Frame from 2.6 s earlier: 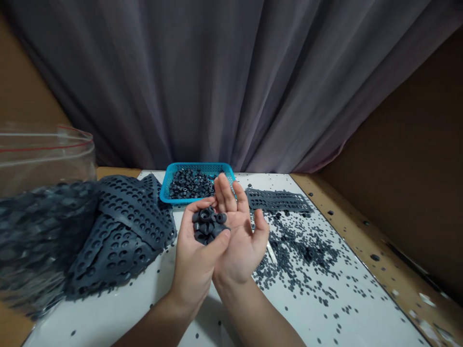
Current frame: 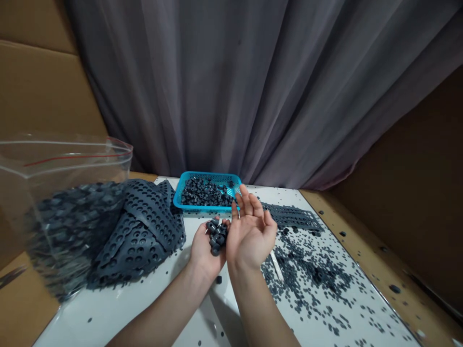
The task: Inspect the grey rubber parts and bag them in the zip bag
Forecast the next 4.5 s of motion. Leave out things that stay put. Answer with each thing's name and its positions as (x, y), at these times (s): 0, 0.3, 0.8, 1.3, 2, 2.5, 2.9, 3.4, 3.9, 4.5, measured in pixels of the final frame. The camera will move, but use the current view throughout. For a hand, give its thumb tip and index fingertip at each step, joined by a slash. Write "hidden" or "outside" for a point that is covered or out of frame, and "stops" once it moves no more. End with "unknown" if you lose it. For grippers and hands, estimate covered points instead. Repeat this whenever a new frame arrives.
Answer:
handful of grey rubber rings: hidden (211, 238) outside hidden hidden hidden hidden hidden hidden hidden
handful of grey rubber rings: hidden hidden hidden hidden hidden (208, 194) (215, 185) (220, 179) (212, 179) (210, 214)
right hand: (269, 210)/(254, 198) (303, 209)/(288, 195) (301, 207)/(289, 196) (280, 195)/(264, 184) (210, 192)/(213, 187) (203, 189)/(205, 185) (210, 182)/(212, 179) (214, 178)/(215, 177) unknown

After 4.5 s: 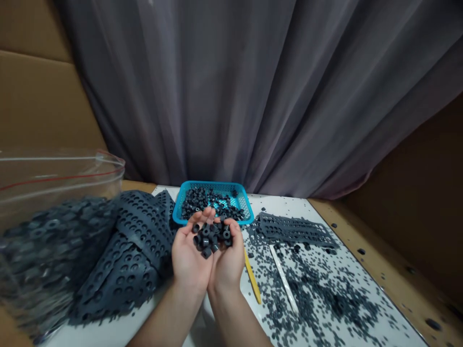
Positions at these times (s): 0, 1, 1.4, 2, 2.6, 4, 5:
handful of grey rubber rings: (211, 236) (214, 247) (218, 246) (220, 246) (216, 244) (219, 248) (219, 251)
left hand: (193, 223)/(196, 214) (190, 230)/(202, 210) (186, 228)/(203, 210) (188, 228)/(204, 210) (198, 225)/(206, 214) (204, 229)/(204, 211) (207, 231)/(206, 220)
right hand: (231, 224)/(230, 225) (237, 232)/(233, 239) (242, 231)/(239, 233) (245, 232)/(239, 237) (235, 232)/(233, 234) (249, 236)/(239, 231) (246, 240)/(238, 234)

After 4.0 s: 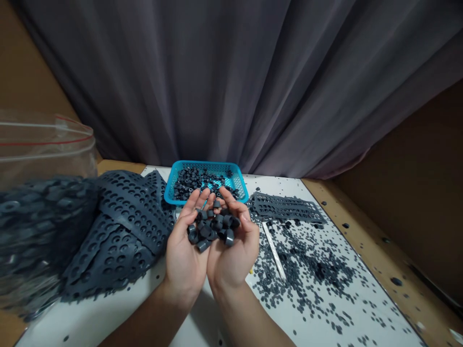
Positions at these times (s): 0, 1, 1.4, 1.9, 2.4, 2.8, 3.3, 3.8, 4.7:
handful of grey rubber rings: (213, 227) (213, 231) (206, 226) (205, 226) (216, 228) (217, 227) (210, 226) (205, 225) (200, 231)
left hand: (196, 209)/(195, 190) (199, 211)/(198, 200) (182, 208)/(190, 188) (181, 208)/(191, 189) (217, 215)/(218, 199) (210, 208)/(208, 197) (194, 207)/(197, 194) (183, 211)/(190, 194) (154, 209)/(193, 182)
right hand: (245, 215)/(234, 210) (242, 220)/(233, 213) (249, 212)/(231, 190) (252, 212)/(231, 188) (240, 210)/(232, 189) (240, 210)/(234, 189) (248, 215)/(235, 188) (251, 212)/(234, 187) (225, 216)/(213, 197)

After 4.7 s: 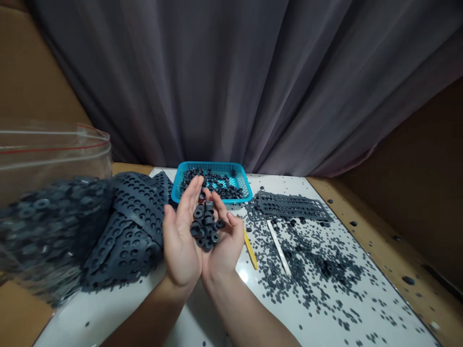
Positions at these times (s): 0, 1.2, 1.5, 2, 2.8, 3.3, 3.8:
left hand: (164, 204)/(198, 181) (186, 202)/(197, 183) (153, 222)/(186, 201) (139, 229)/(174, 216) outside/(33, 280) outside/(6, 294) (17, 232)/(51, 246)
right hand: (229, 212)/(217, 194) (205, 207)/(204, 216) (206, 206)/(208, 213) (203, 196)/(206, 204) outside (197, 167)/(198, 164) (188, 184)/(187, 180)

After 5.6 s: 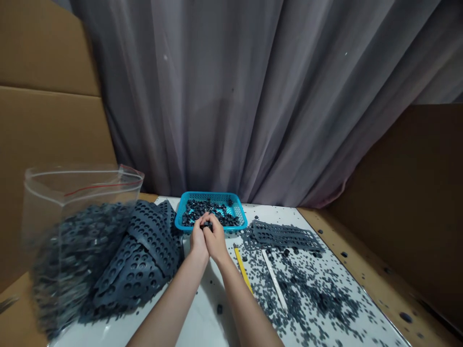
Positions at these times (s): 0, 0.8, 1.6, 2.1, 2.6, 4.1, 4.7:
handful of grey rubber rings: (207, 226) (209, 229) (215, 229) (218, 229) (218, 230) (217, 230) (215, 245)
right hand: (206, 228)/(202, 226) (219, 218)/(219, 221) (229, 219)/(227, 216) (236, 220)/(231, 212) (242, 222)/(234, 210) (237, 221)/(227, 207) (228, 234)/(221, 226)

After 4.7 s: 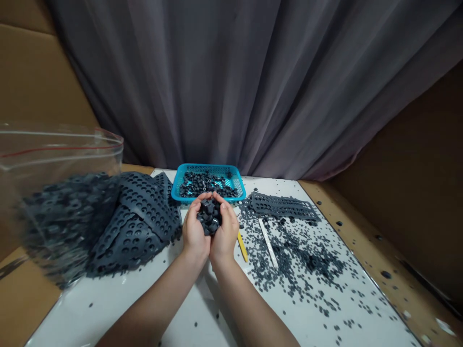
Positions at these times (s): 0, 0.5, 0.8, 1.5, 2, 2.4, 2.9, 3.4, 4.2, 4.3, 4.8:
handful of grey rubber rings: (209, 216) (197, 270) (198, 276) (198, 279) (198, 279) (200, 277) (203, 274) (203, 275) (202, 276) (202, 276) (202, 280)
left hand: (200, 204)/(204, 197) (190, 256)/(193, 243) (190, 261)/(193, 247) (195, 263)/(196, 250) (194, 264)/(196, 250) (190, 261)/(194, 249) (185, 261)/(190, 249) (183, 263)/(189, 246) (185, 262)/(191, 246) (185, 262)/(191, 246) (197, 262)/(195, 249)
right hand: (223, 206)/(216, 197) (208, 258)/(207, 247) (208, 262)/(208, 252) (204, 261)/(207, 254) (206, 258)/(207, 254) (217, 256)/(209, 254) (223, 258)/(215, 252) (223, 258)/(217, 248) (223, 261)/(213, 249) (223, 262)/(213, 249) (209, 274)/(208, 250)

